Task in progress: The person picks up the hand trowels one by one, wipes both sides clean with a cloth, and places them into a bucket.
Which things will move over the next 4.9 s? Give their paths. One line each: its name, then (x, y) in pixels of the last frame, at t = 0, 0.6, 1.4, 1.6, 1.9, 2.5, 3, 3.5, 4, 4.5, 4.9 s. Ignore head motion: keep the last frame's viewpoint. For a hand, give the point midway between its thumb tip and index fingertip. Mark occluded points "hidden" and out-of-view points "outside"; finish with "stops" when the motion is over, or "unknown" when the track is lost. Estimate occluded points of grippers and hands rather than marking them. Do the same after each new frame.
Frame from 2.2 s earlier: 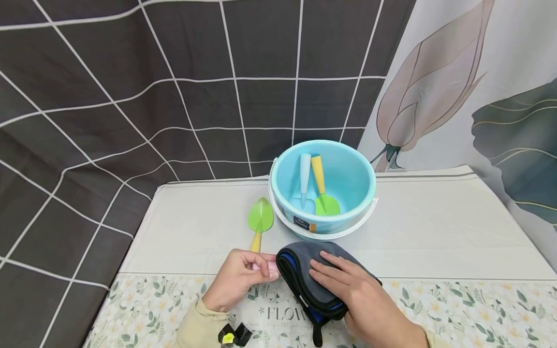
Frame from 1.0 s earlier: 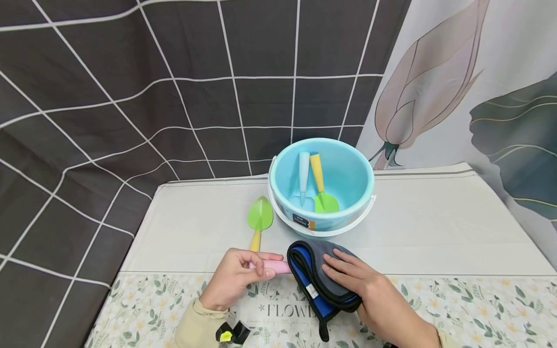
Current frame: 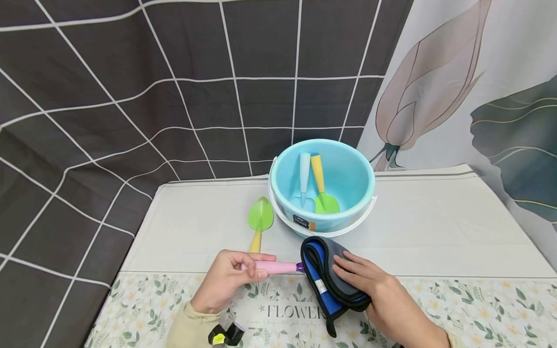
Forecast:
purple trowel with pink handle: (294, 268) (284, 266) (264, 265) (250, 259) (236, 215) (280, 155) (290, 174) (300, 189) (328, 192) stops
folded gray and blue cloth: (335, 276) (341, 275) (351, 277) (355, 280) (366, 284) (363, 285) stops
left hand: (261, 279) (252, 279) (230, 274) (216, 261) (199, 219) (261, 145) (292, 157) (303, 161) (276, 151) (252, 189) (252, 219)
right hand: (358, 282) (364, 282) (378, 280) (384, 279) (394, 277) (391, 278) (387, 279) (386, 278) (386, 276) stops

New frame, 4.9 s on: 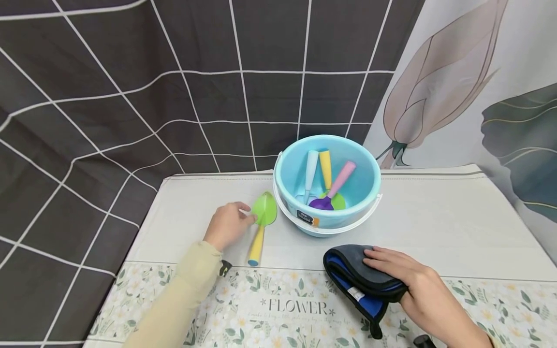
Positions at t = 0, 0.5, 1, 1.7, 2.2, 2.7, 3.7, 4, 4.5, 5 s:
pointed green trowel with yellow handle: (262, 226) (262, 226) (262, 225) (262, 226) (260, 232) (258, 256) (299, 279) (292, 283) (290, 278) (292, 269)
folded gray and blue cloth: (365, 280) (367, 279) (365, 279) (365, 279) (365, 280) (362, 273) (341, 271) (333, 276) (332, 275) (337, 274)
left hand: (256, 214) (259, 240) (260, 241) (261, 245) (256, 253) (247, 272) (285, 290) (287, 290) (286, 287) (289, 273)
right hand: (394, 272) (397, 272) (395, 272) (394, 272) (395, 273) (389, 266) (363, 276) (347, 286) (337, 290) (339, 285)

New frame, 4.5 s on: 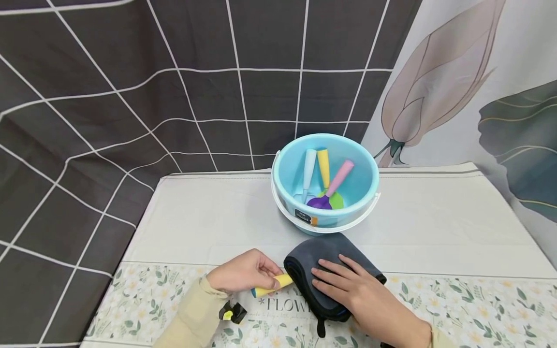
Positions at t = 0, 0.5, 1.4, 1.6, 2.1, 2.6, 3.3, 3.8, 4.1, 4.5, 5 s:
pointed green trowel with yellow handle: (288, 278) (290, 269) (292, 268) (295, 268) (296, 268) (294, 268) (287, 267) (286, 267) (286, 268) (289, 268) (296, 272)
folded gray and blue cloth: (331, 275) (335, 273) (336, 272) (339, 272) (344, 271) (350, 272) (359, 270) (363, 265) (362, 262) (356, 264) (340, 268)
left hand: (284, 287) (287, 273) (280, 271) (280, 270) (279, 270) (277, 270) (269, 270) (267, 270) (267, 270) (270, 271) (281, 273)
right hand: (335, 289) (337, 284) (342, 281) (345, 280) (348, 279) (352, 277) (366, 273) (382, 271) (384, 269) (381, 265) (349, 266)

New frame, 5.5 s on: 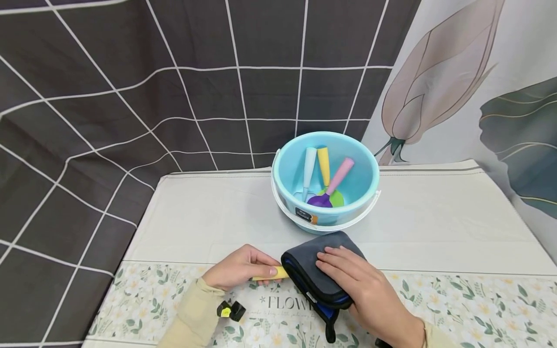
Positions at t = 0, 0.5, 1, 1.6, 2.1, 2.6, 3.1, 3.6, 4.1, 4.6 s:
pointed green trowel with yellow handle: (284, 273) (287, 272) (288, 271) (290, 271) (296, 269) (297, 268) (295, 267) (291, 265) (290, 263) (288, 260)
folded gray and blue cloth: (326, 273) (328, 277) (331, 276) (333, 274) (337, 274) (338, 273) (340, 271) (347, 268) (354, 266) (368, 262)
left hand: (284, 272) (285, 272) (285, 271) (284, 271) (283, 271) (281, 271) (278, 270) (274, 268) (272, 267) (269, 261)
right hand: (340, 274) (334, 279) (334, 278) (337, 277) (346, 277) (349, 276) (355, 273) (365, 272) (377, 269) (392, 263)

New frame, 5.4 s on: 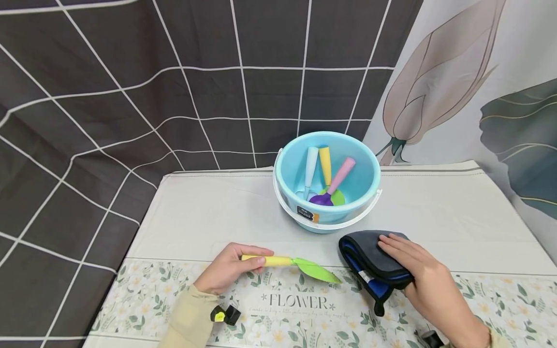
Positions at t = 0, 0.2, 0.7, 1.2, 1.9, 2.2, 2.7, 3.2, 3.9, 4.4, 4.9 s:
folded gray and blue cloth: (376, 264) (372, 265) (347, 267) (332, 266) (325, 268) (325, 268) (328, 264) (331, 262) (337, 262) (344, 261) (350, 264)
right hand: (402, 259) (401, 260) (371, 250) (355, 260) (328, 265) (332, 265) (342, 263) (351, 265) (358, 264) (365, 262) (374, 266)

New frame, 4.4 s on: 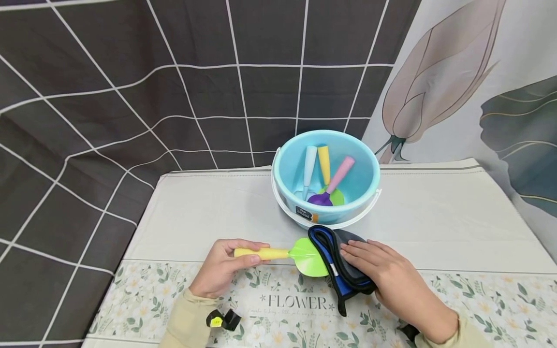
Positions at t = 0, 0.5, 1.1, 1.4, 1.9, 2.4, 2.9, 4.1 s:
pointed green trowel with yellow handle: (288, 253) (285, 253) (287, 256) (295, 260) (305, 264) (290, 264) (286, 264) (299, 262)
folded gray and blue cloth: (343, 262) (349, 265) (357, 264) (362, 261) (354, 263) (333, 268) (325, 271) (330, 268)
left hand: (265, 256) (263, 257) (265, 260) (274, 262) (285, 265) (290, 264) (288, 263) (282, 263)
right hand: (365, 263) (373, 266) (387, 257) (378, 249) (366, 249) (340, 257) (335, 275) (347, 269)

